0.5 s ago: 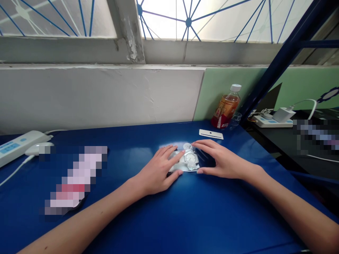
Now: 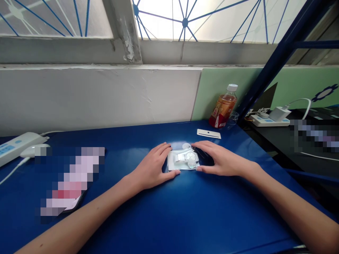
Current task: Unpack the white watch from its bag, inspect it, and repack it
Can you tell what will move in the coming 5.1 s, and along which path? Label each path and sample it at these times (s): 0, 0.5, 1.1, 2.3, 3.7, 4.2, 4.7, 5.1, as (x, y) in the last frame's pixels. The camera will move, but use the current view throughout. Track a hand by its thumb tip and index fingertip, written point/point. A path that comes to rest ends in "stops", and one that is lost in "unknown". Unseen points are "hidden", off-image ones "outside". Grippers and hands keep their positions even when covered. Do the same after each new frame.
left hand: (179, 172)/(173, 149) (177, 165)/(176, 151) (174, 163)/(174, 140) (179, 173)/(177, 154) (180, 173)/(178, 154) (180, 172)/(178, 154) (177, 171)/(178, 156) (175, 171)/(178, 156)
right hand: (199, 170)/(191, 146) (198, 172)/(189, 151) (197, 154)/(192, 150) (195, 159)/(188, 155) (198, 159)/(186, 157) (198, 159)/(186, 157) (201, 159)/(189, 158) (201, 163)/(196, 162)

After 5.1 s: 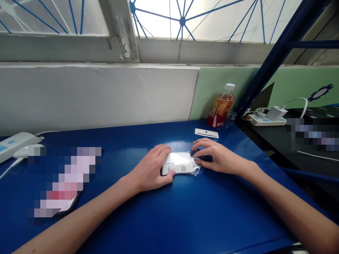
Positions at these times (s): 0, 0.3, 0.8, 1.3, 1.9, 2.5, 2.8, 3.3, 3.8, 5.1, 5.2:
white wristwatch: hidden hidden (193, 155) (196, 159) (200, 151) (196, 147) (178, 139) (176, 147) (176, 147) (179, 141) (180, 141)
left hand: (173, 171)/(175, 156) (176, 175)/(176, 155) (175, 170)/(174, 154) (175, 171)/(173, 153) (173, 170)/(172, 154) (180, 184)/(181, 147) (183, 155)/(191, 167) (184, 155)/(192, 168) (184, 155)/(191, 169) (182, 154)/(192, 161) (185, 158)/(193, 165)
right hand: (198, 162)/(193, 161) (194, 171)/(189, 163) (199, 159)/(194, 155) (194, 167)/(191, 158) (208, 142)/(206, 141) (191, 146)/(190, 145) (175, 121)/(171, 129) (177, 126)/(157, 135) (182, 120)/(156, 137) (181, 120)/(176, 125) (177, 125)/(168, 126)

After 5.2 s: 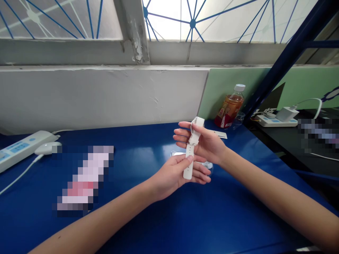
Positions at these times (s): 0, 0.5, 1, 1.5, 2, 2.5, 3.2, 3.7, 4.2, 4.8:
white wristwatch: (193, 140) (194, 146) (193, 147) (197, 135) (193, 138) (193, 145) (190, 144) (183, 135) (198, 151) (204, 149)
clear plastic bag with white card: (193, 160) (193, 160) (193, 160) (193, 160) (193, 160) (193, 160) (193, 160) (193, 160) (195, 164) (187, 157)
left hand: (198, 156)/(205, 163) (208, 173)/(213, 173) (202, 164)/(209, 165) (189, 145)/(206, 161) (197, 151)/(200, 149) (202, 155)/(208, 167) (197, 149)/(201, 159) (184, 146)/(185, 152) (193, 168)/(191, 143) (187, 164)/(185, 150)
right hand: (190, 124)/(181, 125) (192, 120)/(173, 131) (197, 117)/(172, 130) (203, 112)/(195, 115) (197, 120)/(188, 129) (191, 124)/(174, 132) (191, 123)/(176, 124) (203, 129)/(193, 127) (205, 149)/(202, 148) (212, 144)/(208, 145)

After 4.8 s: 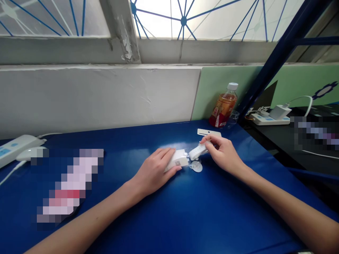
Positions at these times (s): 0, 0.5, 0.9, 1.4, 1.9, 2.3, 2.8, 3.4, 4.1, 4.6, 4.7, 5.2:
white wristwatch: (198, 150) (194, 155) (191, 155) hidden hidden hidden hidden hidden hidden hidden hidden (201, 153)
clear plastic bag with white card: (179, 160) (178, 161) (179, 161) (179, 161) (178, 161) (180, 162) (180, 162) (180, 162) (180, 162) (183, 163) (184, 164) (199, 157)
left hand: (180, 166)/(178, 152) (180, 169)/(178, 154) (180, 170)/(179, 154) (181, 169)/(179, 154) (180, 169)/(180, 154) (182, 173)/(182, 153) (181, 173)/(181, 153) (181, 173)/(181, 153) (182, 173)/(182, 153) (181, 172)/(186, 155) (181, 174)/(186, 155) (171, 160)/(174, 143)
right hand: (205, 145)/(202, 146) (196, 155)/(191, 154) (199, 158)/(191, 159) (199, 157)/(194, 158) (197, 169)/(183, 160) (201, 152)/(194, 150) (193, 166)/(184, 156) (192, 168)/(184, 157) (189, 169)/(184, 158) (196, 158)/(185, 155) (197, 157)/(188, 156) (207, 139)/(205, 144)

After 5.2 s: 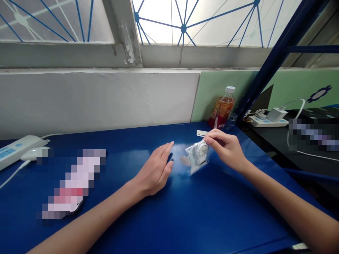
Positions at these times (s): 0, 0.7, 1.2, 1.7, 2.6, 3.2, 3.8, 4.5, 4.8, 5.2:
white wristwatch: (200, 153) (190, 168) (185, 162) (186, 161) (186, 160) (186, 160) (185, 157) stops
clear plastic bag with white card: (198, 157) (191, 175) (185, 168) (186, 166) (186, 166) (186, 165) (182, 159) stops
left hand: (171, 160)/(174, 144) (183, 186)/(183, 155) (180, 176)/(181, 150) (184, 183)/(180, 150) (183, 182)/(178, 150) (182, 180)/(178, 149) (180, 170)/(178, 150) (179, 173)/(173, 148) stops
right hand: (206, 140)/(204, 145) (195, 155)/(189, 148) (196, 185)/(185, 150) (199, 183)/(189, 146) (197, 184)/(188, 144) (197, 183)/(187, 145) (195, 163)/(190, 149) (196, 169)/(189, 145) stops

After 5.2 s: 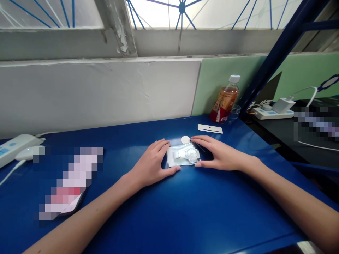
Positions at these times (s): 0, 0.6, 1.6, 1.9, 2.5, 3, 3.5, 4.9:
clear plastic bag with white card: (183, 155) (184, 153) (184, 157) (184, 157) (184, 160) (184, 161) (184, 163) (180, 158)
left hand: (179, 169)/(172, 145) (175, 161)/(176, 147) (177, 168)/(176, 148) (180, 170)/(174, 146) (179, 169)/(178, 146) (179, 172)/(179, 151) (178, 172)/(180, 152) (176, 167)/(176, 150)
right hand: (197, 167)/(190, 140) (198, 161)/(188, 148) (196, 169)/(188, 145) (195, 167)/(188, 143) (191, 166)/(189, 150) (195, 157)/(185, 150) (203, 155)/(186, 151) (193, 160)/(188, 155)

